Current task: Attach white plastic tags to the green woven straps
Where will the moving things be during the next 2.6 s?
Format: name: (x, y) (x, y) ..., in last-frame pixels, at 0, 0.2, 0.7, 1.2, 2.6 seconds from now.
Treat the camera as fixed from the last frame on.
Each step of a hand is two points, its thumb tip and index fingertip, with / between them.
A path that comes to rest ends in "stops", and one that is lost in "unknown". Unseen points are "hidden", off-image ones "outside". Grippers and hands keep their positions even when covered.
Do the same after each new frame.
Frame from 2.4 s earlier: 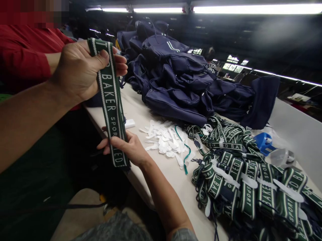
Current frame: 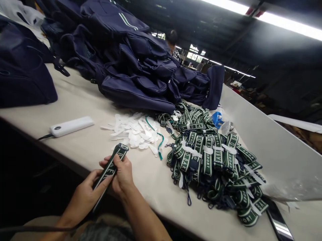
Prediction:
green woven lettered strap: (109, 174) (113, 171) (89, 160) (57, 145) (100, 167)
white plastic tag: hidden hidden hidden (122, 114) (125, 164)
left hand: (112, 175)/(108, 174) (116, 175)/(114, 171) unknown
right hand: (115, 152)/(113, 156) (123, 149)/(121, 153) (115, 139)/(112, 136) (121, 113)/(120, 120) (118, 165)/(119, 160)

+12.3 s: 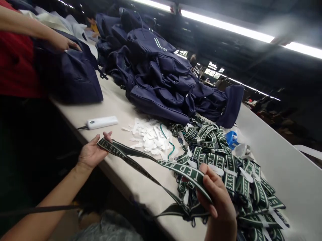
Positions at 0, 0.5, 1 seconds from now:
green woven lettered strap: (158, 167) (141, 177) (138, 175)
left hand: (107, 139)/(112, 132) (129, 160)/(135, 160) (128, 165)/(135, 164)
right hand: (203, 174)/(203, 181) (161, 159)/(157, 156) (141, 149)/(128, 167)

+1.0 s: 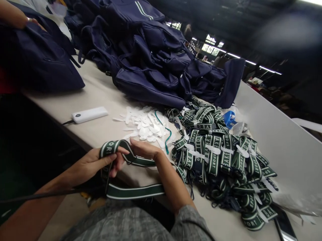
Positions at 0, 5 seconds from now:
green woven lettered strap: (130, 164) (108, 158)
right hand: (131, 138)/(120, 158) (177, 177)/(175, 170)

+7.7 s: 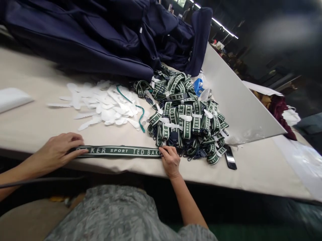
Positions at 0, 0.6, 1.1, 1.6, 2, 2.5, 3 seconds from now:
green woven lettered strap: (121, 151) (112, 154) (56, 115) (27, 130) (32, 138) (41, 128) (11, 107)
left hand: (88, 150)/(85, 149) (74, 154)/(71, 150) outside outside outside outside outside
right hand: (163, 151)/(158, 148) (160, 156)/(152, 147) (87, 137)/(86, 117) (63, 147)/(69, 150) (58, 147)/(74, 150) (25, 121)/(30, 126) (39, 120)/(37, 135)

